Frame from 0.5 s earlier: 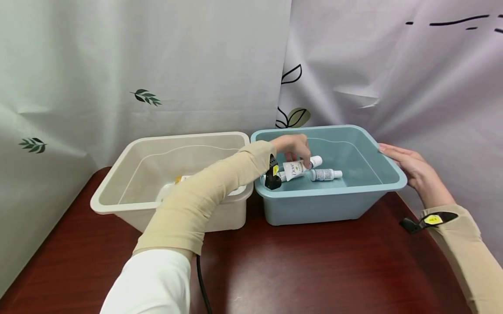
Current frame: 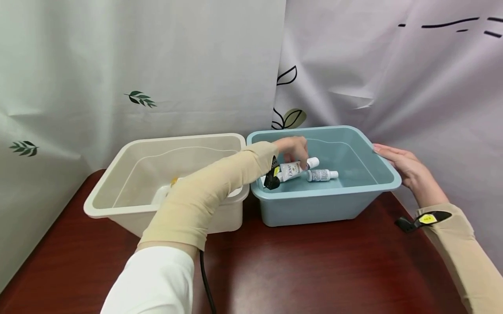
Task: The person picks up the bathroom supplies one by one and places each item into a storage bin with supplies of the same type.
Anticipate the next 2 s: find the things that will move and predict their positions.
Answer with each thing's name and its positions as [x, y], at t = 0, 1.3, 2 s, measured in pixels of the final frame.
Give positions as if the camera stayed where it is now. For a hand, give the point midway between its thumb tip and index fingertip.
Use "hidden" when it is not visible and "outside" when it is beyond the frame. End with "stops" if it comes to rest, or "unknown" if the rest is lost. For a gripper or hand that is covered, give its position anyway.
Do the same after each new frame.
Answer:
white tube with gray lettering: [292, 170] [290, 178] [291, 180]

